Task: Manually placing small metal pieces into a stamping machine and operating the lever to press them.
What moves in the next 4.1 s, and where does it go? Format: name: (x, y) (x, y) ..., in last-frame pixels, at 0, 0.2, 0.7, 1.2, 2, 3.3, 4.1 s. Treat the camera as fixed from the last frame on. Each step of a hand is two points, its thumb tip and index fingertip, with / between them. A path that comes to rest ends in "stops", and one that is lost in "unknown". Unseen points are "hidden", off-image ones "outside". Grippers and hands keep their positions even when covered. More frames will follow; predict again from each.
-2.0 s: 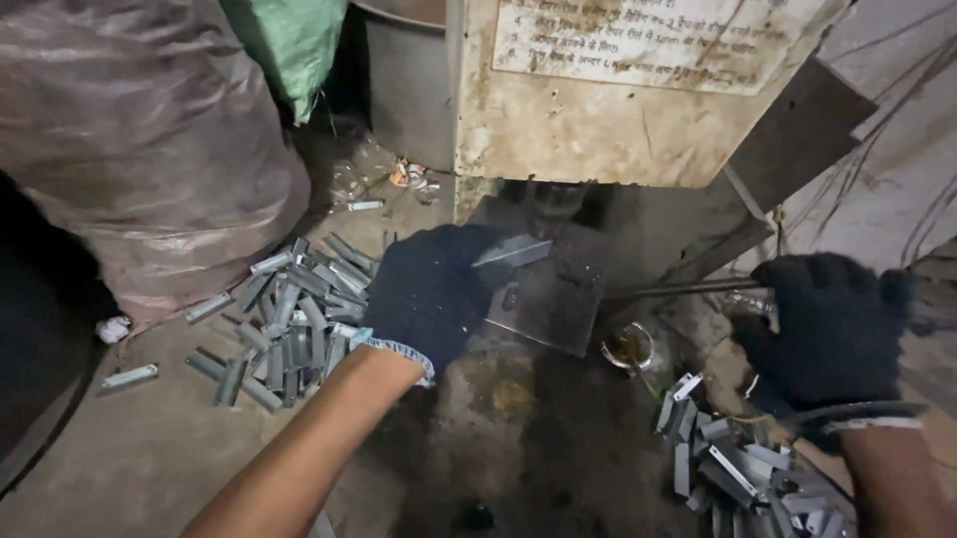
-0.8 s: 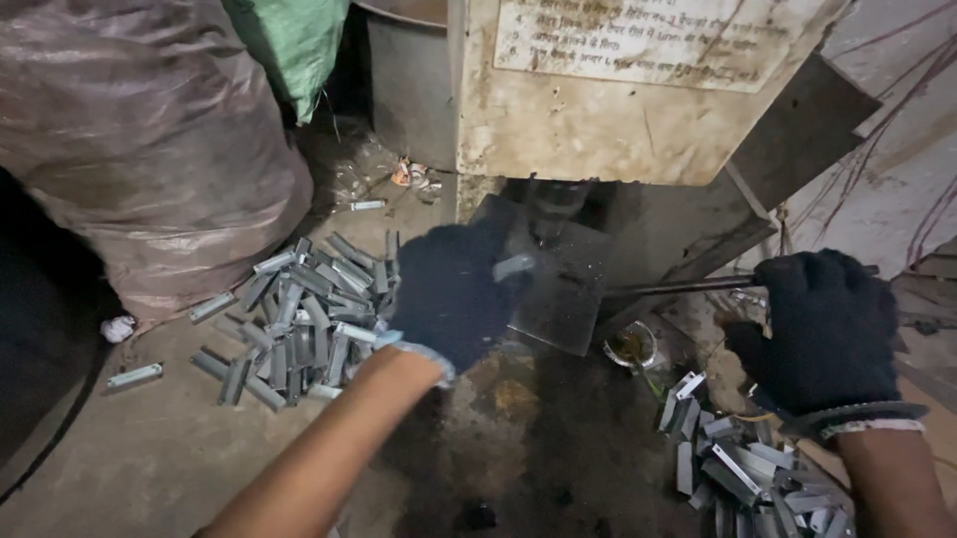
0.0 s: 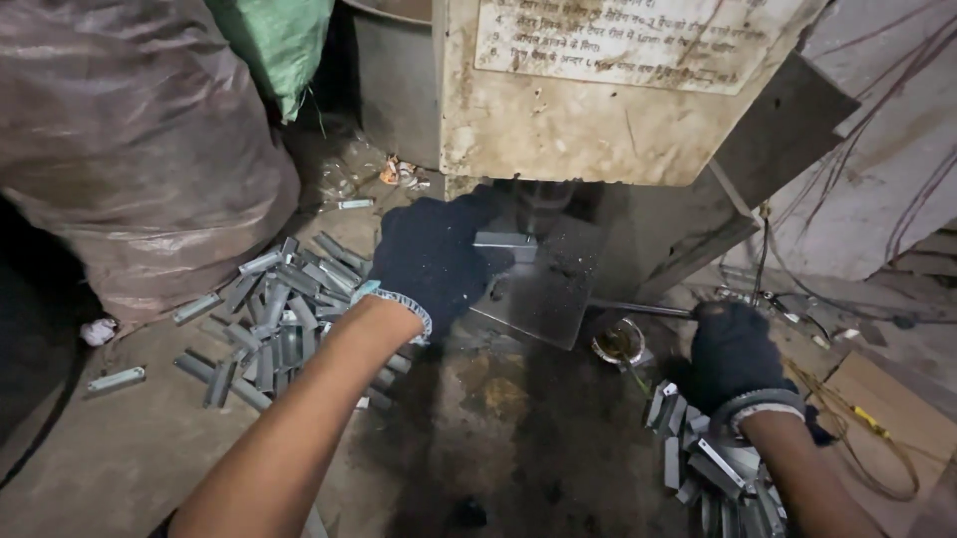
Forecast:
long metal lever: (673, 312) (655, 319) (622, 330) (733, 273) (726, 277) (649, 321) (736, 272)
small metal channel piece: (504, 245) (509, 252) (504, 254) (508, 246) (512, 269) (504, 244) (507, 243)
left hand: (504, 257)/(498, 195) (513, 269)/(504, 217) (500, 266)/(483, 237) (506, 257)/(492, 225) (516, 255)/(507, 236) (480, 237)/(478, 220) (484, 242)/(490, 222)
right hand: (668, 363)/(701, 314) (646, 368)/(683, 337) (626, 385)/(647, 346) (761, 335)/(778, 302) (718, 317)/(757, 276) (649, 370)/(680, 341) (748, 311)/(770, 276)

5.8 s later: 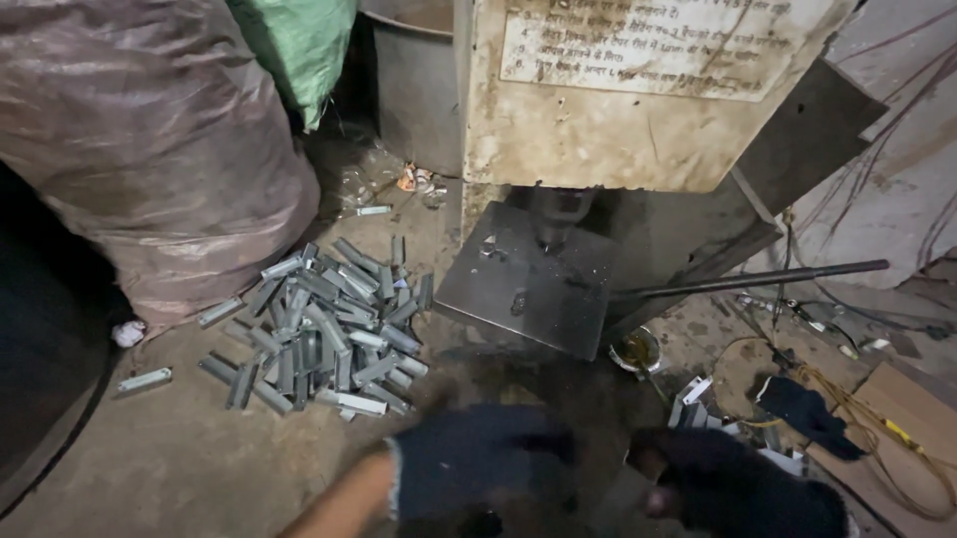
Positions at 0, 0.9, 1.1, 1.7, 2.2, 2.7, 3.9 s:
long metal lever: (751, 279) (734, 287) (740, 287) (747, 291) (698, 321) (672, 329) (751, 284)
small metal channel piece: hidden (514, 288) (517, 278) (519, 281) (523, 254) (522, 250) (516, 243)
left hand: (531, 473)/(550, 446) (505, 289)/(508, 275) (504, 280)/(496, 274) (504, 290)/(497, 278) (499, 248)/(504, 226) (508, 249)/(510, 217) (493, 236)/(491, 229)

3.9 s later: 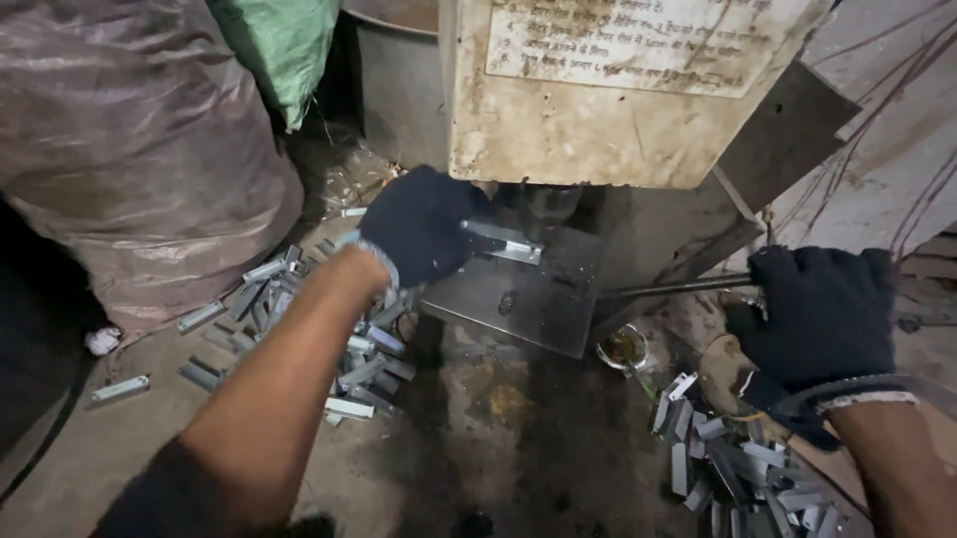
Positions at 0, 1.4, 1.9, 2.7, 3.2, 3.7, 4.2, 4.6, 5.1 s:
long metal lever: (733, 281) (635, 339) (701, 303) (713, 290) (723, 281) (682, 317) (660, 332) (631, 337) (723, 289)
small metal channel piece: (502, 242) (504, 251) (496, 249) (512, 264) (516, 271) (517, 261) (525, 264) (521, 261) (500, 255)
left hand: (479, 235)/(478, 229) (502, 252)/(481, 226) (495, 247)/(473, 233) (489, 275)/(500, 257) (505, 288)/(503, 260) (497, 279)/(503, 248) (512, 275)/(510, 248) (503, 267)/(497, 238) (496, 269)/(485, 223)
right hand: (739, 319)/(764, 269) (643, 378)/(661, 363) (704, 336)/(725, 309) unknown

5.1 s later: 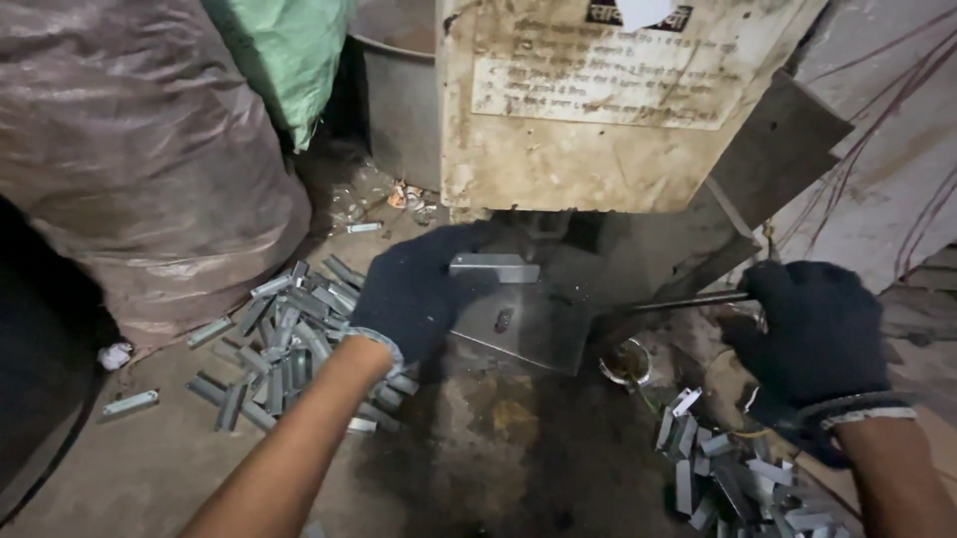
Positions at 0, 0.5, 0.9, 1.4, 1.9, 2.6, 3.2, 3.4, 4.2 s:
long metal lever: (721, 297) (717, 296) (716, 299) (712, 304) (672, 327) (635, 344) (710, 303) (720, 295) (716, 293)
small metal channel piece: (495, 267) (493, 276) (413, 252) (518, 275) (506, 272) (513, 268) (504, 262) (507, 270) (505, 298)
left hand: (491, 281)/(480, 236) (493, 295)/(470, 234) (434, 243)/(417, 188) (531, 287)/(502, 225) (508, 284)/(497, 237) (518, 281)/(504, 242) (516, 274)/(509, 237) (522, 279)/(508, 252) (503, 291)/(493, 266)
right hand: (728, 325)/(754, 288) (717, 329)/(748, 289) (707, 330)/(744, 292) (706, 338)/(740, 295) (676, 373)/(700, 328) (633, 399)/(662, 363) (711, 350)/(735, 305) (713, 329)/(742, 285) (706, 349)/(728, 287)

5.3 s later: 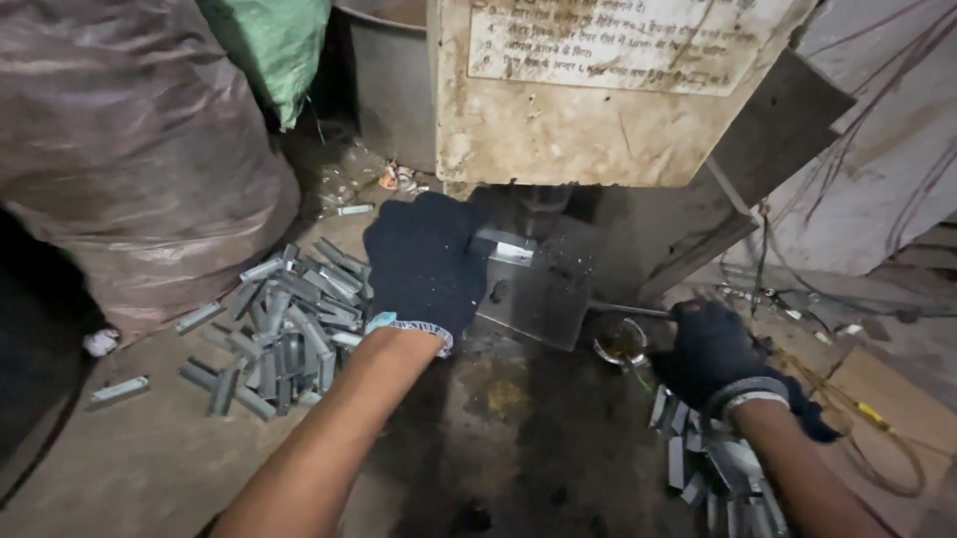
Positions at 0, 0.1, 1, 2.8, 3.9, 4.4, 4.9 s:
long metal lever: (653, 312) (639, 318) (709, 284) (728, 269) stops
small metal channel piece: hidden hidden hidden hidden (569, 371) (581, 390) hidden
left hand: (471, 241)/(478, 220) (473, 242)/(482, 222) (476, 244)/(486, 220) (504, 480)/(486, 488) (503, 355)/(516, 362) (522, 390)/(531, 396) (492, 438)/(490, 434)
right hand: (650, 358)/(673, 320) (642, 362)/(666, 325) (708, 324)/(720, 298) unknown

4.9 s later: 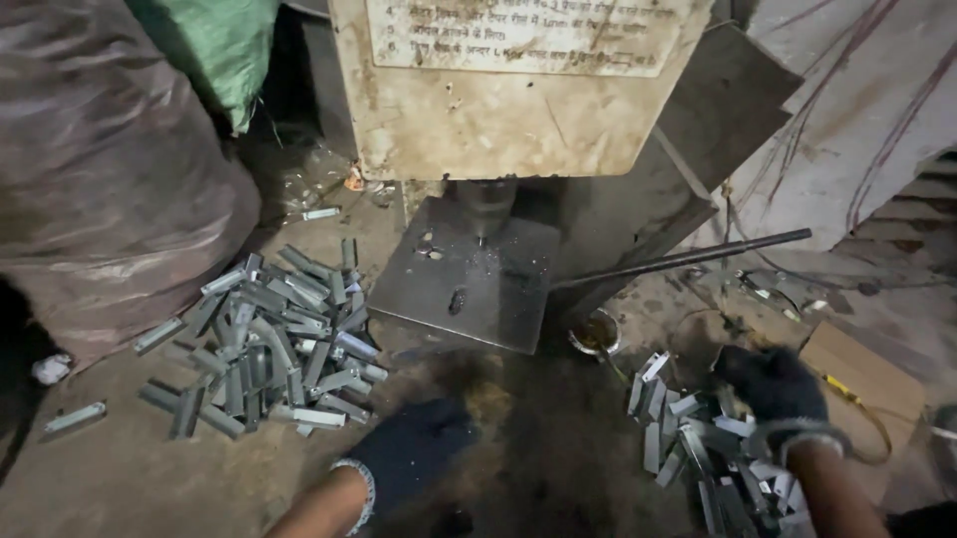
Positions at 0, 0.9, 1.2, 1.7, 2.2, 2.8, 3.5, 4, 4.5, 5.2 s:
long metal lever: (683, 259) (683, 259) (683, 259) (683, 259) (665, 262) (636, 297) (605, 314) (669, 257) stops
small metal channel piece: hidden hidden (521, 396) (471, 271) (474, 280) (469, 260) (455, 240) (451, 244) (454, 259) (460, 268)
left hand: (467, 438)/(466, 434) (534, 454)/(532, 440) (516, 390)/(528, 374) (452, 263)/(438, 258) (460, 284)/(452, 263) (458, 265)/(441, 253) (428, 242)/(432, 218) (433, 249)/(436, 223) (438, 271)/(440, 246) (444, 282)/(450, 253)
right hand: (736, 347)/(748, 339) (640, 499)/(651, 459) (598, 496)/(602, 451) (583, 365)/(580, 322) (635, 303)/(647, 249) (644, 352)/(665, 300) (606, 371)/(634, 332) (676, 289)/(689, 257) (664, 297)/(689, 270) (656, 302)/(681, 261)

